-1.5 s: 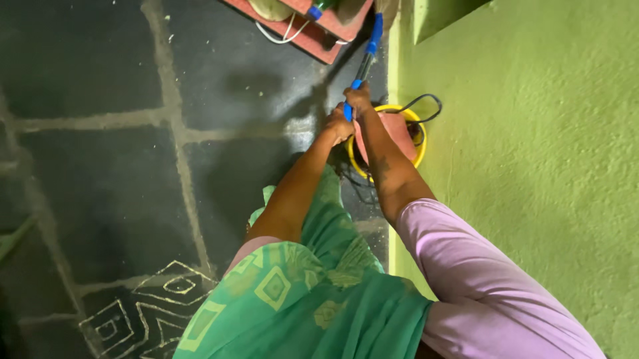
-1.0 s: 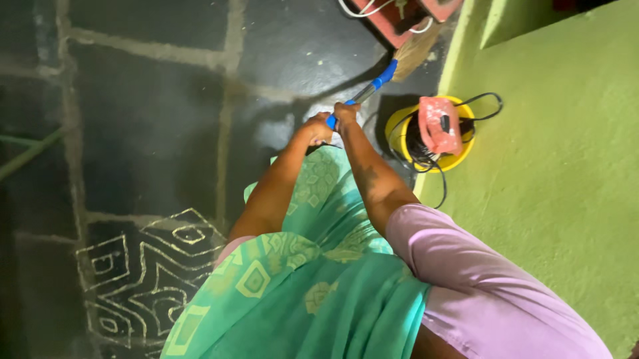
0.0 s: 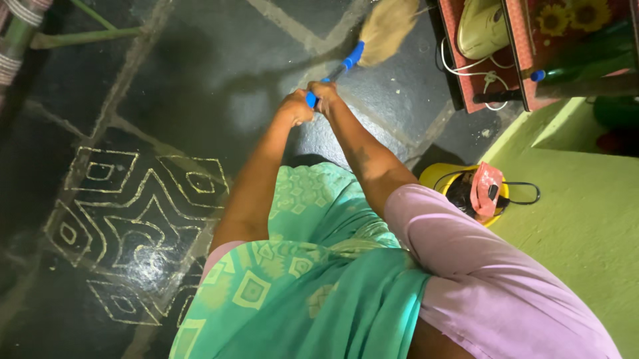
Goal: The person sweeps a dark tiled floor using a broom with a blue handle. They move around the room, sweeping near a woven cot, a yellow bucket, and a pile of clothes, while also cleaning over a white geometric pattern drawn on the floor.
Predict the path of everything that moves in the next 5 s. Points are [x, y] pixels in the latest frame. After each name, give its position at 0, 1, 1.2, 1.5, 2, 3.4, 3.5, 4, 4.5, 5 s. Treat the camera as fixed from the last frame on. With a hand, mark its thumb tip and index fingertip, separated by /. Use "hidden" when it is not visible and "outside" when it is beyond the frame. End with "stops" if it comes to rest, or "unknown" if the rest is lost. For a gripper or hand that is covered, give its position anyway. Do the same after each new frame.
grass broom with blue handle: [352, 58] [357, 82] [344, 80] [322, 103] [318, 115] [211, 208] [201, 211] [138, 257] [117, 209] [80, 300]
left hand: [312, 118]/[310, 110] [362, 133]/[360, 134] [373, 129]/[369, 123] [390, 132]/[383, 128] [376, 149]/[365, 143] [264, 229]/[255, 221] [258, 231]/[253, 225] [205, 235]/[194, 235] [179, 224]/[167, 215] [136, 291]/[128, 288]
right hand: [307, 87]/[319, 81] [334, 124]/[336, 121] [342, 127]/[343, 123] [356, 135]/[355, 131] [343, 149]/[343, 143] [242, 229]/[243, 221] [233, 233]/[234, 224] [180, 259]/[181, 251] [162, 219]/[170, 212] [131, 292]/[135, 279]

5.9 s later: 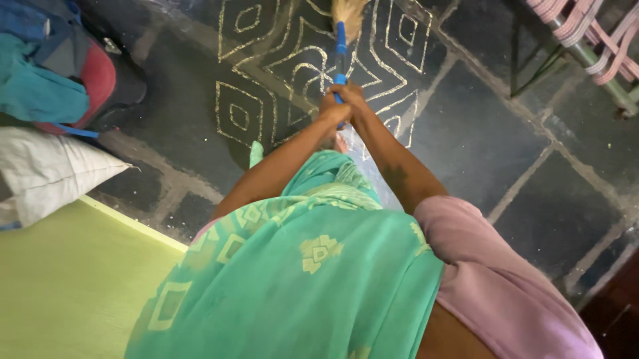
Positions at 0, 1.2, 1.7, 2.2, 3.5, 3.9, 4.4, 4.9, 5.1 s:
grass broom with blue handle: [341, 41] outside outside outside outside outside outside outside outside
left hand: [349, 105]/[342, 92] outside outside outside outside outside outside outside outside
right hand: [329, 85]/[335, 86] outside outside outside outside outside outside outside outside

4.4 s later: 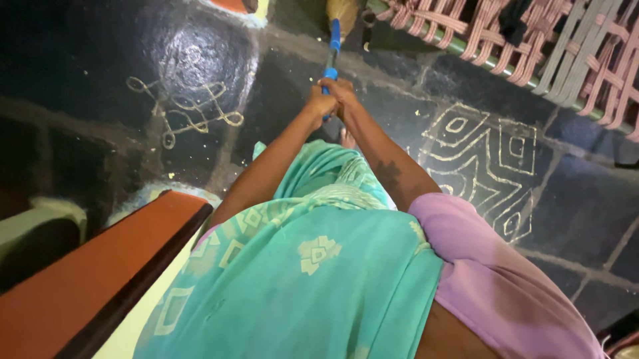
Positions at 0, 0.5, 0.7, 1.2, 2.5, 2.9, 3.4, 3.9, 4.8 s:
grass broom with blue handle: [335, 38] outside outside outside outside outside outside outside outside
left hand: [337, 103]/[335, 93] [333, 50]/[325, 43] [342, 23]/[338, 19] outside outside outside outside outside outside
right hand: [321, 82]/[323, 86] [310, 28]/[309, 34] [319, 9]/[318, 19] outside outside outside outside outside outside

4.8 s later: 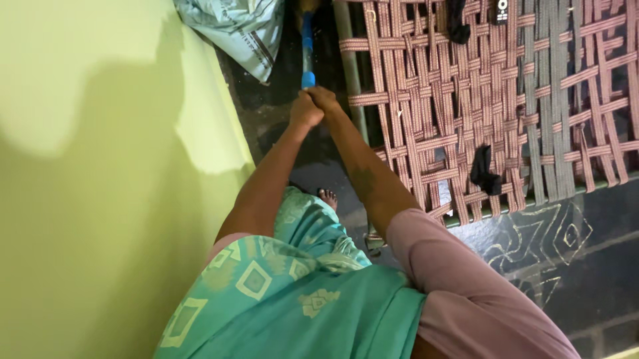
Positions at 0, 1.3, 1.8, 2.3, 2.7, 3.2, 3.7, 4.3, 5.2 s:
grass broom with blue handle: [308, 37] [348, 132] [352, 210] [332, 247] [332, 262] [396, 330] [380, 282] [400, 316] [299, 281]
left hand: [318, 109]/[307, 96] [332, 191]/[322, 181] [328, 258]/[322, 250] [336, 303]/[336, 295] [360, 311]/[341, 295] [405, 345]/[382, 319] [398, 319]/[379, 298] outside/[398, 352] [343, 340]/[317, 322]
right hand: [299, 81]/[299, 86] [314, 160]/[317, 160] [303, 226]/[305, 221] [308, 258]/[310, 247] [331, 277]/[334, 262] [385, 314]/[391, 305] [372, 274]/[378, 268] [387, 330]/[406, 301] [317, 310]/[322, 285]

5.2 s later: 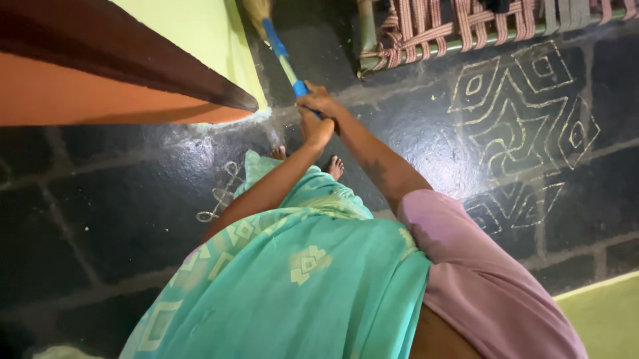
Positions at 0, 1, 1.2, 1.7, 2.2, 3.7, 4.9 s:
grass broom with blue handle: [277, 44] outside outside outside outside [328, 75] [355, 143]
left hand: [327, 119]/[297, 103] [311, 43]/[296, 22] [321, 41]/[306, 25] [321, 53]/[319, 44] [292, 71]/[266, 50] [333, 137]/[332, 131] [376, 206]/[374, 201]
right hand: [298, 102]/[306, 80] [286, 21]/[290, 14] [298, 21]/[301, 23] [313, 33]/[319, 30] [267, 44]/[277, 30] [316, 114]/[317, 115] [351, 183]/[353, 182]

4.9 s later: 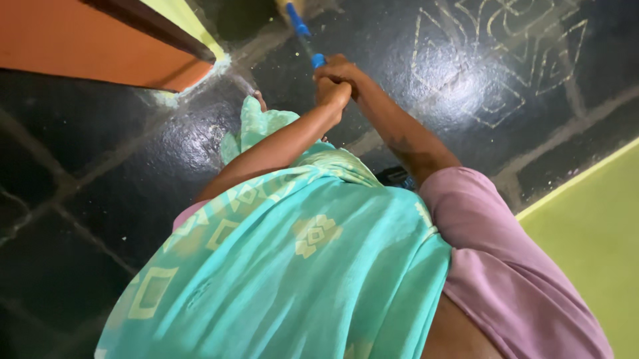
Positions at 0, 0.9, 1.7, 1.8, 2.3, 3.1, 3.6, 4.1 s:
grass broom with blue handle: [299, 23] [364, 51] outside outside outside outside outside outside
left hand: [345, 85]/[343, 82] [412, 111]/[406, 108] [458, 72]/[448, 70] [466, 69]/[455, 67] [499, 56]/[484, 54] [555, 15]/[529, 15] outside outside
right hand: [318, 79]/[321, 79] [382, 98]/[383, 97] [440, 72]/[435, 59] [443, 57]/[443, 46] [464, 37]/[463, 30] outside outside outside

